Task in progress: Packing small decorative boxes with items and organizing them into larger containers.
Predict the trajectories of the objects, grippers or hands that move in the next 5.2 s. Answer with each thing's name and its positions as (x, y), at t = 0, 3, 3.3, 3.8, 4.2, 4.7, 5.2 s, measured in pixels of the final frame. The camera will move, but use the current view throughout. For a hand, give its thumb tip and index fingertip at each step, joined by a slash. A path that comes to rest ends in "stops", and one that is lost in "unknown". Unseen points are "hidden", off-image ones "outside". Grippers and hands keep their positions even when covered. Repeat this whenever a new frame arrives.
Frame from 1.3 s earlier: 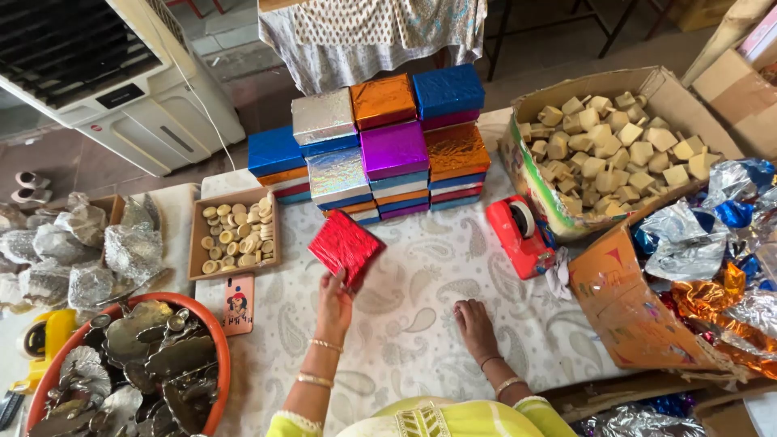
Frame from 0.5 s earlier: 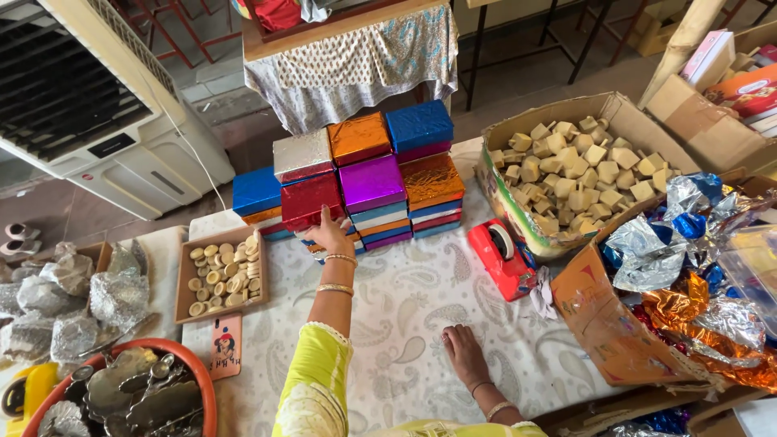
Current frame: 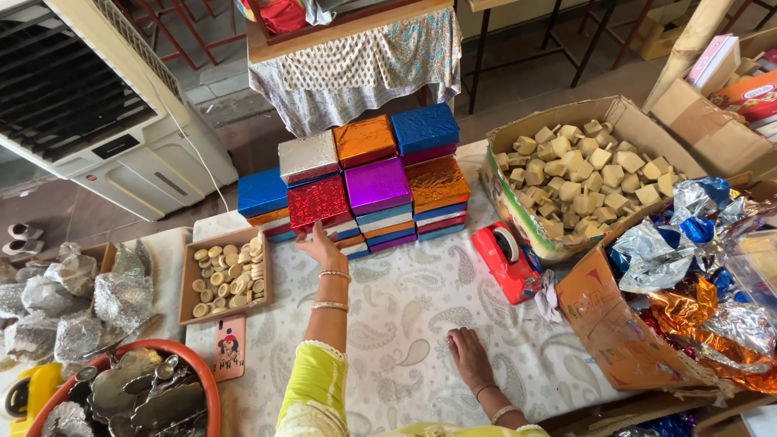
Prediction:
red foil-wrapped box: (319, 203) (310, 222) stops
left hand: (318, 220)/(305, 231) (406, 366)/(405, 341) (419, 357)/(418, 328) (419, 361)/(416, 336) (419, 367)/(417, 343) stops
right hand: (448, 340)/(450, 337) (500, 343)/(506, 342) (501, 346)/(508, 342) (495, 302)/(501, 297) (540, 151)/(550, 146) (535, 190)/(556, 178) (540, 177)/(557, 176)

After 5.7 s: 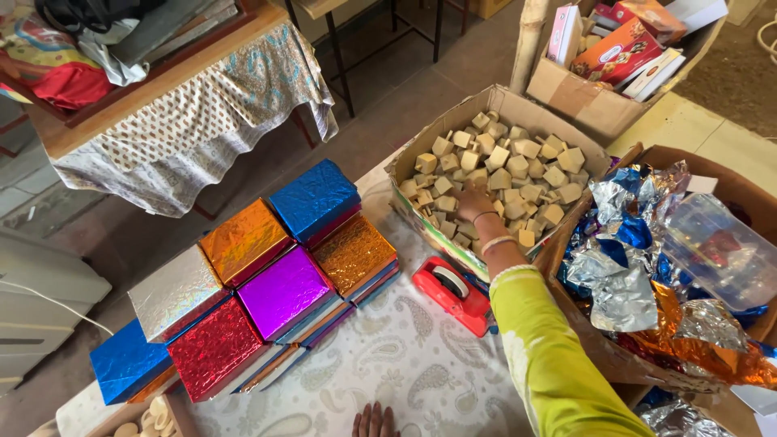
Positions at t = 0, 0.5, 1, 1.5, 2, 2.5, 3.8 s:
wooden spinning top: hidden hidden (489, 207) (449, 364) (406, 408) (395, 373) (374, 386)
wooden spinning top: hidden hidden hidden (458, 391) (389, 406) (361, 417) (361, 417)
left hand: (399, 422)/(388, 401) (398, 418)/(387, 395) (396, 423)/(385, 399) outside/(373, 426) outside outside outside
right hand: (446, 217)/(444, 187) (455, 228)/(472, 206) (475, 223)/(495, 209) (456, 369)/(452, 353) (392, 413)/(402, 388) (390, 379)/(396, 354) (460, 249)/(459, 244)

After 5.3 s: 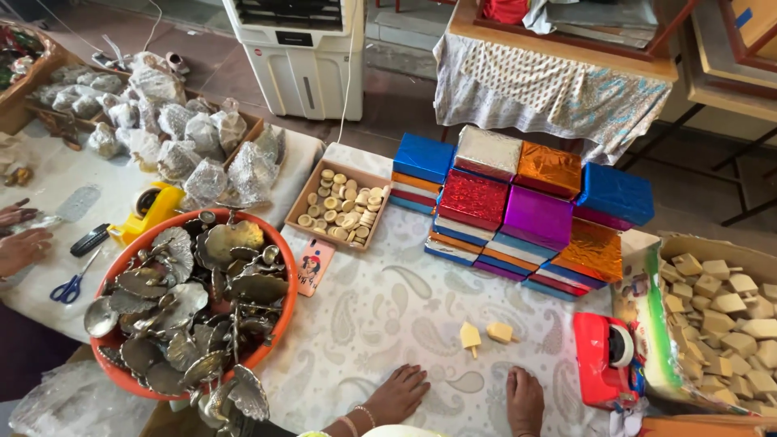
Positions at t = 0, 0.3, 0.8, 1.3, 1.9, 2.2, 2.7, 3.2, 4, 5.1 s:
small wooden disc: hidden hidden hidden hidden (357, 251) (427, 325) (442, 318) stops
small wooden disc: hidden hidden hidden hidden (348, 243) (423, 313) (433, 318) (441, 332) stops
left hand: (419, 400)/(427, 383) (385, 345)/(390, 339) (341, 238)/(339, 232) (342, 237)/(337, 227) (353, 245)/(345, 244) (425, 314)/(419, 310) (429, 331)/(431, 325) (427, 359)/(431, 328) (422, 370)/(424, 347) (416, 360)/(421, 329)
right hand: (509, 373)/(513, 369) (509, 376)/(514, 371) (509, 380)/(514, 373) (507, 381)/(513, 375) (506, 376)/(512, 372) (504, 366)/(510, 362) (504, 366)/(509, 362) (502, 366)/(508, 362) (505, 370)/(511, 370) outside

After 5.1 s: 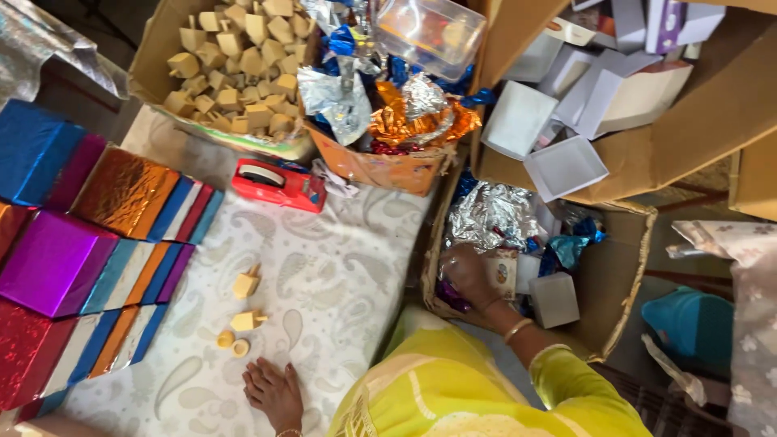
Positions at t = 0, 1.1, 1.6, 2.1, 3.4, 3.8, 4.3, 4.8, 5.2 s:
crumpled silver foil sheet: (492, 218) (501, 212) (487, 217) (495, 220) (470, 248) (468, 246) (479, 242) stops
printed cardboard box lid: (500, 273) (500, 273) (500, 273) (500, 273) (500, 273) (504, 273) (509, 273) (512, 269) (515, 257)
left hand: (290, 365)/(258, 358) (300, 375)/(267, 365) (302, 383)/(269, 373) (306, 384)/(272, 374) (305, 389)/(271, 376) (306, 388)/(271, 374) (305, 379)/(268, 367) (308, 380)/(275, 364) (312, 380)/(280, 364)
right hand: (444, 265)/(445, 258) (448, 216)/(453, 198) (448, 215)/(451, 199) (468, 229)/(467, 213) (461, 224)/(468, 198) (462, 216)/(465, 207) (483, 273)/(479, 273) (475, 281)/(482, 275) (497, 269)/(525, 252)

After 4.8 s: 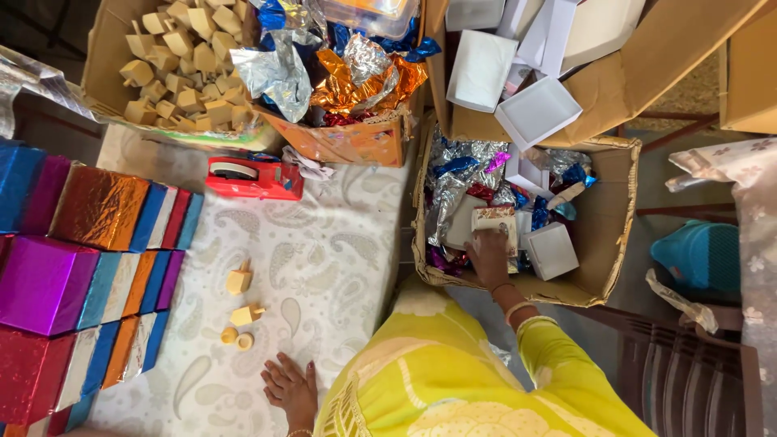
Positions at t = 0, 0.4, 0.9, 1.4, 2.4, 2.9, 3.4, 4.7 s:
printed cardboard box lid: (494, 228) (500, 218) (522, 229) (519, 230) (515, 247) stops
small white box tray: hidden hidden hidden hidden (524, 192) (518, 202) (473, 224) (308, 311)
magenta foil piece: hidden hidden hidden hidden hidden hidden (573, 199) (520, 206)
right hand: (461, 246)/(468, 239) (485, 231)/(511, 211) (518, 227)/(531, 214) (501, 232)/(528, 221) (504, 205)/(517, 191) (497, 210)/(501, 190) (496, 209)/(492, 209) (504, 218)/(521, 209)

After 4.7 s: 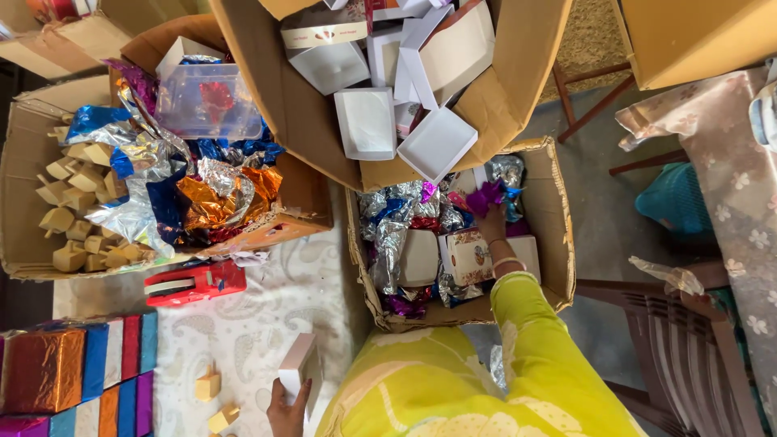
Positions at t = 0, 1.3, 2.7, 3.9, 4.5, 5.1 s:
printed cardboard box lid: (469, 256) (469, 256) (469, 256) (486, 262) (422, 283) (241, 406)
small white box tray: (300, 370) (298, 369) (303, 369) (316, 382) (311, 391) (282, 404)
magenta foil piece: (486, 198) (514, 201) hidden hidden hidden hidden
left hand: (308, 380)/(297, 377) (307, 379)/(295, 375) (314, 383)/(302, 383) (330, 427)/(320, 410) (338, 423)/(327, 421) (307, 436)/outside
right hand: (474, 214)/(488, 201) (507, 222)/(517, 210) (502, 263)/(507, 260) (501, 251)/(514, 228) (490, 237)/(495, 214) (331, 327)/(316, 312)

